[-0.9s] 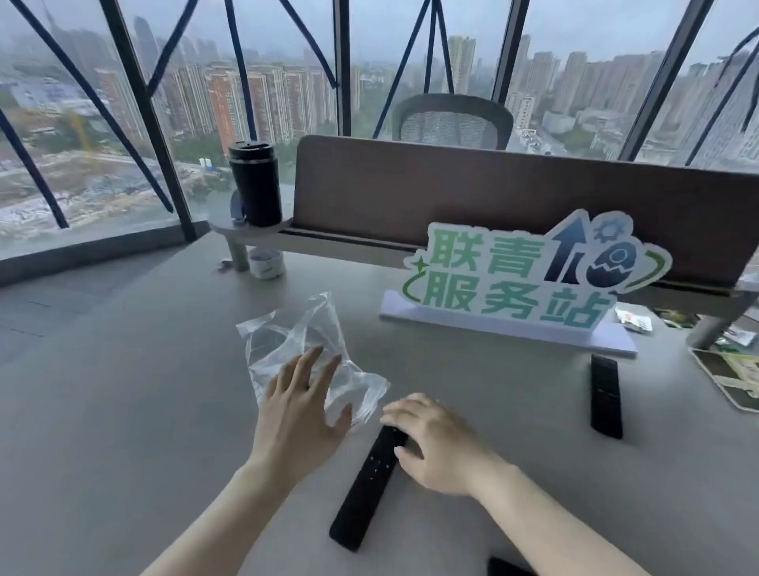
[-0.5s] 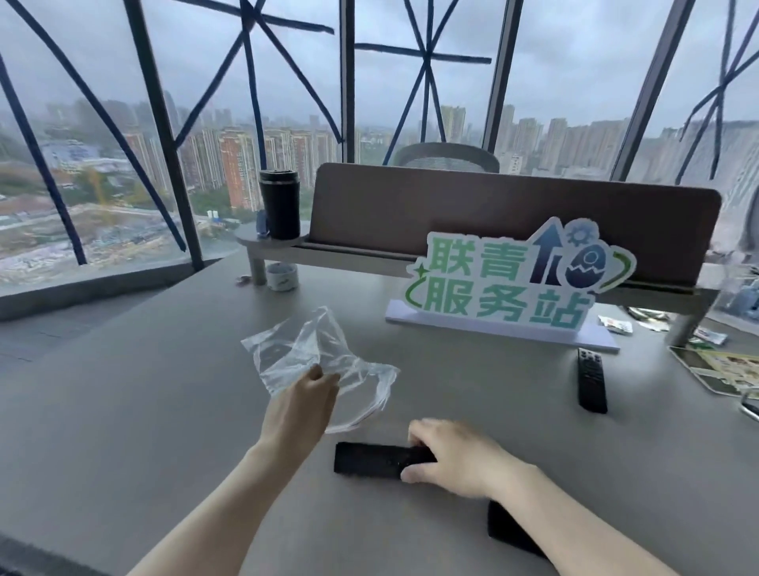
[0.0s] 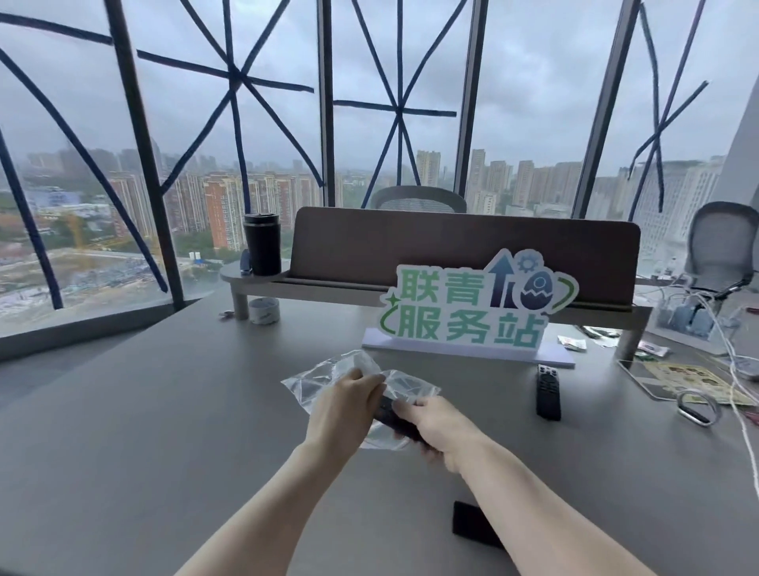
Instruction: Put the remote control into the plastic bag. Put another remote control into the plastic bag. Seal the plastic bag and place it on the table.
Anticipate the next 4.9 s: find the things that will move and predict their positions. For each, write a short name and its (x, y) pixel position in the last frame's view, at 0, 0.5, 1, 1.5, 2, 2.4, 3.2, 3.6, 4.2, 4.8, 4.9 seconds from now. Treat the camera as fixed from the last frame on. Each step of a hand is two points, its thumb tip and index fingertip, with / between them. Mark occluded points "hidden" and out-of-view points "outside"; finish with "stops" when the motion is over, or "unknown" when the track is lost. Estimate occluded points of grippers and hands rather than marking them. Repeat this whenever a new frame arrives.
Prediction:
clear plastic zip bag: (356, 398) (371, 405) (389, 397) (404, 411) (403, 412) (404, 414) (394, 432) (392, 425) (432, 422) (487, 439) (489, 435)
black remote control: (395, 417) (410, 433) (410, 433) hidden hidden hidden hidden hidden hidden hidden hidden
black remote control: (482, 526) (482, 526) (518, 432) (455, 435) (455, 435) (455, 435) hidden hidden hidden hidden hidden
left hand: (384, 381)/(387, 382) (393, 403)/(408, 384) (443, 353)/(446, 347) (446, 384)/(452, 388) (440, 421)/(419, 430) (433, 401)/(424, 422) (420, 419)/(424, 409) (346, 449)/(368, 431) (378, 327)/(382, 302) (405, 322)/(406, 326) (412, 313)/(413, 317)
right hand: (393, 402)/(396, 424) (520, 541)/(538, 523) (529, 442)/(536, 456) (548, 432)/(528, 431) (546, 396)/(568, 418) (560, 401)/(564, 420) (452, 438)/(456, 422) (464, 430)/(460, 430) (505, 301)/(500, 314) (573, 322)/(615, 337) (592, 319)/(625, 329)

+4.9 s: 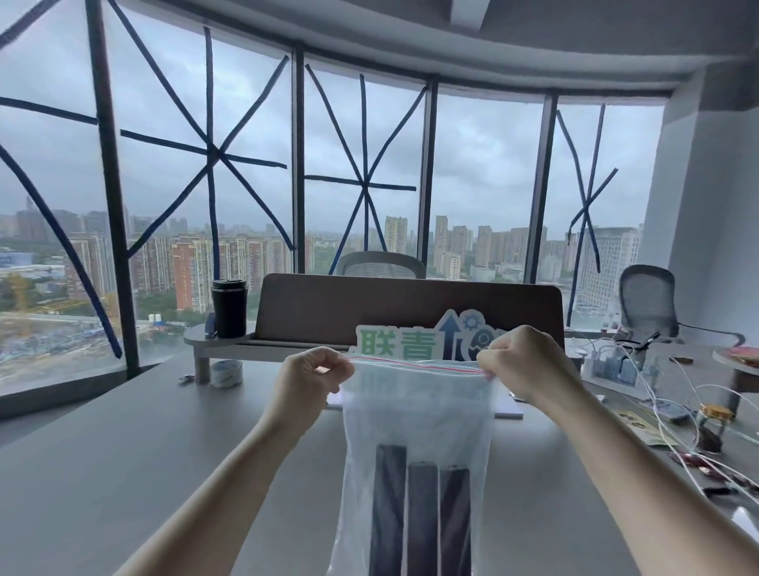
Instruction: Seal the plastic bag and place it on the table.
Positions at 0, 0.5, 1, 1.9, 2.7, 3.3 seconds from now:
clear plastic zip bag: (415, 473) (397, 458) (404, 437) (345, 426) (293, 410) (256, 419)
left hand: (351, 368)/(351, 371) (385, 357)/(387, 356) (392, 343)/(396, 342) (309, 338)/(313, 333) (248, 329)/(250, 324) (190, 414)/(202, 422)
right hand: (492, 366)/(511, 372) (395, 357)/(404, 362) (403, 344)/(407, 350) (418, 366)/(420, 380) (355, 318)/(358, 331) (287, 448)/(289, 452)

